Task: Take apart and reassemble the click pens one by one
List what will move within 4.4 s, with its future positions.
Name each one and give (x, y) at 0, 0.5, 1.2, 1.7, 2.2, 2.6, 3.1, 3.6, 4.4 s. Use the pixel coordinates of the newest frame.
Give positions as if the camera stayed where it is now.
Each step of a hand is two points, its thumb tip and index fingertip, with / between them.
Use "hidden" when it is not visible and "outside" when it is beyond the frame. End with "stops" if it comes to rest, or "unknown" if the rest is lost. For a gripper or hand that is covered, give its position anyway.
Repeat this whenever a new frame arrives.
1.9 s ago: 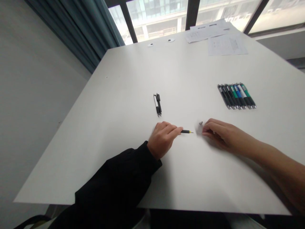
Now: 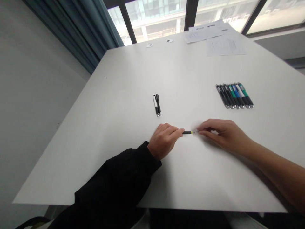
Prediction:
yellow click pen: (185, 132) (187, 133) (189, 136) (188, 136) (188, 136) (180, 126) (188, 133) (189, 135) (208, 98)
left hand: (183, 135)/(184, 131) (185, 137)/(186, 132) (188, 140)/(189, 136) (188, 140)/(188, 135) (187, 139)/(187, 135) (182, 128)/(177, 116) (188, 128)/(182, 108) (190, 130)/(186, 112) (166, 116)/(162, 109)
right hand: (200, 132)/(197, 132) (198, 135)/(196, 135) (199, 132)/(202, 140) (197, 135)/(201, 140) (195, 136)/(201, 144) (194, 132)/(202, 148) (193, 143)/(187, 146) (192, 144)/(187, 147) (214, 114)/(216, 122)

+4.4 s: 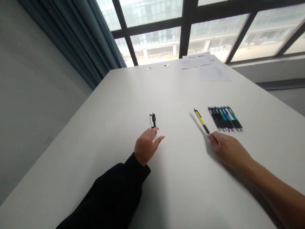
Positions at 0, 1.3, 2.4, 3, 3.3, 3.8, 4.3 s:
yellow click pen: (202, 122) (211, 118) stops
black click pen: (154, 122) (165, 125) (187, 140) (188, 143) stops
left hand: (164, 137)/(159, 130) (159, 134)/(160, 132) (167, 140)/(168, 140) (167, 140)/(168, 146) (168, 141)/(168, 150) (168, 142)/(165, 156) (169, 141)/(169, 148)
right hand: (209, 136)/(212, 143) (204, 139)/(216, 149) (207, 143)/(205, 146) (207, 143)/(213, 154) (208, 141)/(216, 155) (209, 142)/(217, 158) (207, 142)/(213, 155)

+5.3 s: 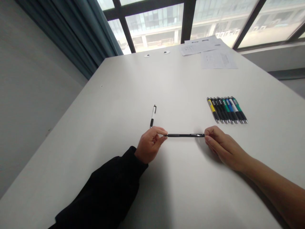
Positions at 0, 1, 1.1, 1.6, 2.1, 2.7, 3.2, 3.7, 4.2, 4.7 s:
black click pen: (186, 135) (177, 166) (176, 156) (171, 159) (169, 153) (168, 152) (169, 151) (169, 149) (169, 149) (167, 146)
left hand: (166, 137)/(166, 136) (187, 154)/(190, 155) (184, 154)/(191, 151) (187, 156)/(181, 166) (183, 146)/(180, 167) (183, 146)/(184, 162) (183, 146)/(188, 154) (185, 149)/(190, 144) (185, 149)/(192, 146) (183, 144)/(188, 146)
right hand: (205, 136)/(207, 140) (194, 152)/(203, 164) (195, 147)/(203, 161) (191, 153)/(197, 162) (189, 159)/(194, 161) (190, 153)/(193, 155) (190, 153)/(192, 151) (191, 148)/(189, 152) (192, 152)/(195, 154) (194, 152)/(195, 153)

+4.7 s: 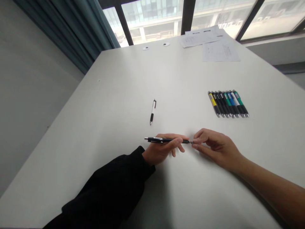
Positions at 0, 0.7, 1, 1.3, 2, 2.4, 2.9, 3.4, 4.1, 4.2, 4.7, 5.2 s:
black click pen: (167, 141) (165, 141) (161, 139) (163, 140) (163, 139) (163, 141) (153, 138) (156, 145) (155, 142) (152, 139) (149, 136) (159, 136)
silver pen tip cone: (192, 142) (194, 142) (196, 139) (197, 133) stops
thin ink refill: hidden (189, 143) (187, 140) (188, 141) (190, 141) (191, 142) (190, 139) (188, 138) (190, 140) (189, 138) (183, 141) (185, 141)
left hand: (183, 138)/(189, 140) (180, 139)/(189, 142) (177, 136)/(184, 140) (178, 136)/(185, 140) (178, 136)/(186, 140) (178, 138)/(186, 141) (170, 130)/(175, 136) (176, 138)/(176, 142) (178, 138)/(177, 144) (176, 134)/(175, 139) (173, 130)/(174, 133) (161, 126)/(166, 137)
right hand: (195, 146)/(196, 147) (194, 146)/(194, 146) (198, 142)/(197, 141) (201, 137)/(198, 137) (199, 137)/(192, 133) (198, 145)/(192, 146) (205, 141)/(201, 143) (207, 140)/(205, 142) (202, 143)/(198, 144) (203, 142)/(199, 143) (195, 146)/(192, 143) (203, 142)/(202, 144)

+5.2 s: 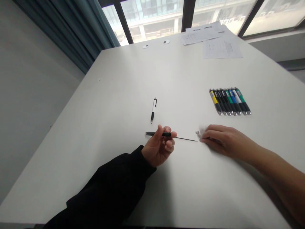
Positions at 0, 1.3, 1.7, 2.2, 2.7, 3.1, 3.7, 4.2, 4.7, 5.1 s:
black click pen: (160, 134) (182, 145) (182, 150) (180, 148) (180, 148) (180, 148) (181, 145) (169, 134) (181, 157) (182, 159)
thin ink refill: (186, 139) (186, 139) (186, 139) (186, 139) (186, 139) (186, 139) (187, 142) (196, 131) (216, 137) (214, 137)
left hand: (162, 124)/(167, 135) (179, 150)/(176, 143) (178, 151)/(180, 150) (179, 149)/(177, 140) (175, 141)/(171, 144) (153, 124)/(149, 133) (181, 147)/(181, 144) (169, 135)/(172, 136) (183, 162)/(189, 159) (183, 164)/(190, 162)
right hand: (204, 140)/(203, 142) (205, 148)/(206, 149) (199, 152)/(195, 151) (202, 142)/(200, 142) (205, 139)/(204, 139) (216, 125)/(219, 130) (197, 143)/(194, 144) (208, 138)/(209, 140) (227, 125)/(225, 126) (223, 124)/(223, 127)

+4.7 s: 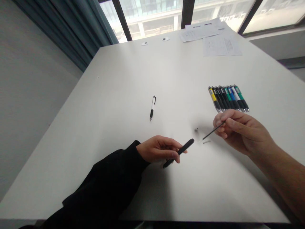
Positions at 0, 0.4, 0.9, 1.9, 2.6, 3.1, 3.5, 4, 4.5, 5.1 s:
thin ink refill: (213, 131) (211, 131) (202, 137) hidden (199, 140) (199, 142) hidden hidden hidden hidden
small metal spring: (206, 142) (206, 142) (206, 142) hidden hidden (201, 140) (201, 141) (200, 141) (200, 142) hidden
right hand: (225, 121)/(223, 122) (221, 120)/(221, 123) (208, 135)/(207, 135) (198, 143)/(202, 149) (208, 147)/(210, 151) (206, 143)/(201, 143) (203, 147)/(197, 147) (200, 145)/(194, 131) (204, 144)/(202, 142) (199, 144)/(201, 149)

